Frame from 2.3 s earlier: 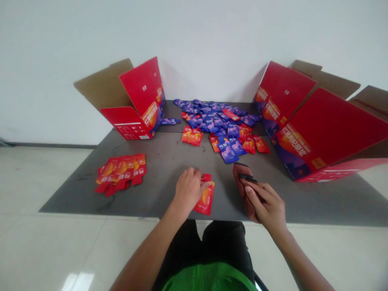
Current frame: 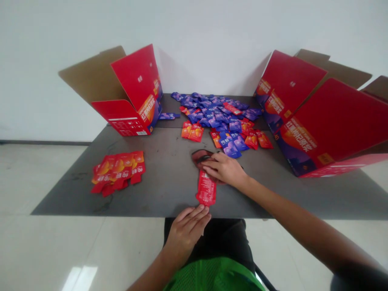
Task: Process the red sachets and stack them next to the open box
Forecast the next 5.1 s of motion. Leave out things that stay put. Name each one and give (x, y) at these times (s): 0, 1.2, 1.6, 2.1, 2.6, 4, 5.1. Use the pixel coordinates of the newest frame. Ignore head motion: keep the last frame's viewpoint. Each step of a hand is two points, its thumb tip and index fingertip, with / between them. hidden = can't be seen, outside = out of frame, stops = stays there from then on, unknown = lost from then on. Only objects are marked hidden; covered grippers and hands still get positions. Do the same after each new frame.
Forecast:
reddish-brown hand tool with black handle: (206, 162) (205, 159) (196, 186) (195, 184) (205, 153) (250, 180) (248, 179)
red sachet: (207, 188) (206, 187) (207, 204) (206, 195) (206, 187) (210, 211) (101, 174)
left hand: (203, 225)/(213, 216) (204, 223)/(212, 217) (204, 222)/(211, 217) (204, 221)/(210, 218) (204, 221)/(211, 217) (205, 220)/(208, 209) (107, 177)/(100, 169)
right hand: (205, 169)/(203, 166) (204, 165)/(202, 162) (199, 198)/(193, 193) (201, 198)/(194, 191) (204, 161)/(202, 158) (249, 184)/(246, 173) (249, 185)/(244, 175)

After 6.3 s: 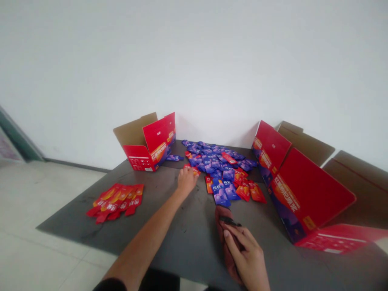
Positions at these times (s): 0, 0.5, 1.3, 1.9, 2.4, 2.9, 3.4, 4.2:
reddish-brown hand tool with black handle: (228, 234) (229, 234) (229, 232) (211, 220) (211, 211) (206, 210) (204, 212) (189, 216)
red sachet: (195, 172) (196, 191) (198, 245) (194, 243) (194, 243) (193, 244) (192, 244) (187, 251)
right hand: (227, 236)/(223, 225) (227, 234)/(223, 224) (228, 230)/(226, 221) (208, 226)/(205, 217) (206, 217)/(205, 212) (203, 218)/(203, 213) (202, 219)/(201, 214) (189, 230)/(186, 220)

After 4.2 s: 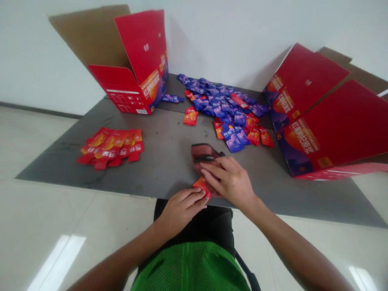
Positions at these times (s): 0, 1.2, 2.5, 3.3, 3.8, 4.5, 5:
reddish-brown hand tool with black handle: (207, 161) (201, 172) (214, 163) (222, 155) (228, 153) (223, 154) (225, 155)
red sachet: (203, 188) (198, 188) (206, 185) (208, 184) stops
right hand: (208, 173)/(203, 165) (202, 182)/(197, 175) (214, 171)/(210, 165) (220, 166)/(216, 159) (224, 160)/(221, 155) (220, 165)/(216, 158) (223, 160)/(219, 156)

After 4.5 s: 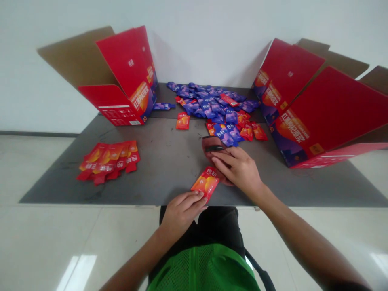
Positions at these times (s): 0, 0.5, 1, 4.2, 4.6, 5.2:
reddish-brown hand tool with black handle: (216, 153) (219, 154) (207, 164) hidden (258, 170) (257, 173)
red sachet: (206, 184) (206, 182) (203, 187) (96, 157) stops
left hand: (205, 207)/(208, 202) (205, 207)/(208, 201) (205, 207)/(208, 201) (95, 162)/(94, 159) (94, 167)/(89, 159) (189, 124)/(183, 119)
right hand: (214, 164)/(210, 157) (217, 158)/(213, 154) (208, 172)/(203, 166) unknown

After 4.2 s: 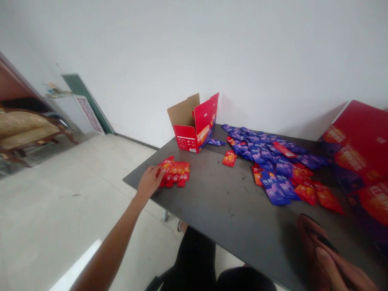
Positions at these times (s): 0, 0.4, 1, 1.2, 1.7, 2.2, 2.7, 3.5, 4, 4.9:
reddish-brown hand tool with black handle: hidden (320, 250) (317, 253) (318, 249) (319, 255) (316, 254) (294, 226) (227, 218) (226, 214) (259, 194)
red sachet: (229, 159) (229, 159) (229, 159) (231, 156) (241, 202) (244, 222) (242, 224) (247, 216) (247, 215) (240, 224)
left hand: (163, 170)/(162, 168) (162, 174)/(161, 167) (235, 163)/(231, 158) (236, 161)/(231, 155) (244, 214)/(242, 195) (236, 259)/(243, 237) (232, 256)/(239, 248) (231, 253)/(236, 249) (231, 253)/(236, 250) (232, 253)/(239, 246)

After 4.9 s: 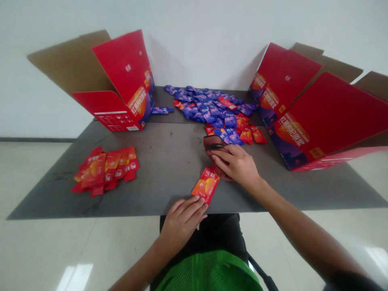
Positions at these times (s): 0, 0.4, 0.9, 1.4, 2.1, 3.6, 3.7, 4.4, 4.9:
reddish-brown hand tool with black handle: (216, 152) (210, 157) (207, 159) (206, 159) (214, 152) (204, 161) (210, 154) (214, 152) (257, 177)
red sachet: (206, 186) (205, 185) (205, 187) (205, 188) (206, 186) (205, 188) (206, 185) (207, 185) (213, 175)
left hand: (205, 214)/(209, 205) (205, 214)/(209, 205) (205, 214)/(209, 205) (204, 213)/(209, 205) (206, 214)/(209, 206) (205, 214)/(209, 205) (205, 213)/(209, 205) (205, 214)/(210, 206) (217, 179)/(212, 165)
right hand: (214, 160)/(210, 154) (210, 163)/(207, 160) (207, 166)/(205, 163) (207, 166)/(204, 163) (213, 160)/(208, 154) (205, 168)/(202, 164) (210, 158)/(208, 156) (213, 158)/(211, 155) (259, 181)/(257, 172)

